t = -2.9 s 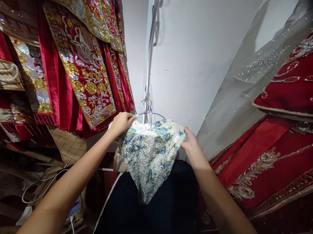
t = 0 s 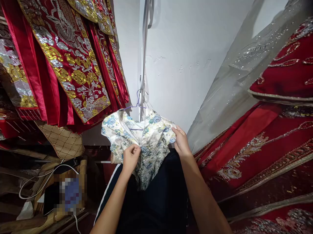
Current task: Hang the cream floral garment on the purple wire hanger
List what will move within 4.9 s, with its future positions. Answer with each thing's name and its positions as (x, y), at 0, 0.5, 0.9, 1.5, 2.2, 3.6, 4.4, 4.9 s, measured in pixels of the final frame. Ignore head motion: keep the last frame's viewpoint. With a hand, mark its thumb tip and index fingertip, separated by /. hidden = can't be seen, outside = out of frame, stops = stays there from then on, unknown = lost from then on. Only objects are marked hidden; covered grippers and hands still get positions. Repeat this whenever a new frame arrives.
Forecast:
cream floral garment: (146, 144) (140, 144) (141, 145) (142, 144) (141, 143) (151, 167) (139, 153) (134, 154)
left hand: (140, 148)/(139, 153) (144, 160)/(142, 165) (143, 161)/(141, 164) (142, 161)/(143, 160) (136, 157)/(138, 156) (151, 153)/(155, 157) (131, 156)/(127, 161) (111, 150)/(107, 152)
right hand: (172, 128)/(174, 125) (142, 153)/(146, 163) (143, 155)/(143, 164) (144, 160)/(144, 169) (145, 115)/(145, 120) unknown

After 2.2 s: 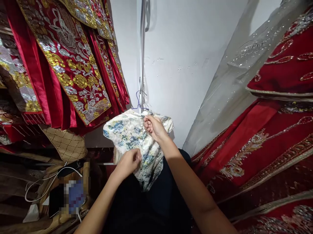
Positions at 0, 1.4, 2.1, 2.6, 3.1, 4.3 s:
cream floral garment: (142, 143) (152, 166) (141, 153) (136, 155) (138, 152) (143, 145)
left hand: (138, 157)/(139, 156) (152, 153)/(156, 156) (133, 157)/(129, 162) (113, 151)/(109, 153) (127, 122)/(126, 121) (119, 116)/(121, 117)

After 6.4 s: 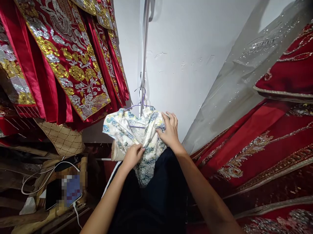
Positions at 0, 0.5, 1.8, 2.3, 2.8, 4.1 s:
left hand: (145, 149)/(144, 152) (144, 156)/(148, 156) (143, 112)/(137, 106) (142, 116)/(140, 111) (142, 115)/(136, 104) (125, 113)/(126, 116)
right hand: (159, 130)/(162, 116) (144, 159)/(146, 159) (145, 156)/(147, 160) (145, 116)/(143, 116) (144, 112)/(143, 116) unknown

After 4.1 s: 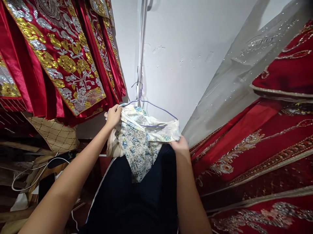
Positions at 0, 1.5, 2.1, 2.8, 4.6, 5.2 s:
cream floral garment: (142, 140) (149, 163) (132, 149) (138, 147) (143, 138) (144, 147)
purple wire hanger: (144, 112) (144, 112) (144, 112) (144, 112) (140, 102) (132, 113)
left hand: (121, 109)/(121, 111) (137, 156)/(133, 163) (107, 132)/(106, 135) (108, 127)/(108, 128) (115, 112)/(114, 116) (136, 122)/(138, 114)

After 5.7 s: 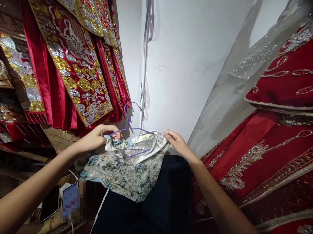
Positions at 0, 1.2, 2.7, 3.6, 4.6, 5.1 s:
cream floral garment: (131, 166) (143, 146) (142, 153) (144, 152) (145, 149) (147, 153)
purple wire hanger: (128, 135) (139, 110) stops
left hand: (107, 139)/(118, 139) (146, 157)/(143, 165) (137, 128)/(133, 131) (138, 127)/(135, 128) (136, 125)/(134, 125) (139, 149)/(139, 151)
right hand: (165, 134)/(163, 137) (145, 163)/(147, 160) (139, 122)/(140, 126) (141, 122)/(140, 123) (141, 114)/(141, 117) (176, 119)/(176, 123)

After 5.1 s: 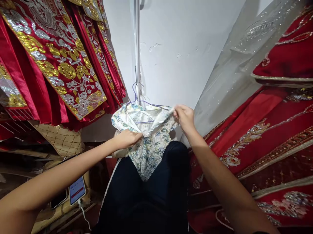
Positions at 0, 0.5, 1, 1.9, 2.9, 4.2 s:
cream floral garment: (146, 142) (148, 137) (144, 139) (144, 140) (146, 156) (140, 147)
right hand: (175, 105)/(175, 110) (188, 114)/(188, 119) (172, 106)/(173, 110) (173, 112)/(174, 116) (150, 123)/(142, 135) (156, 122)/(159, 125)

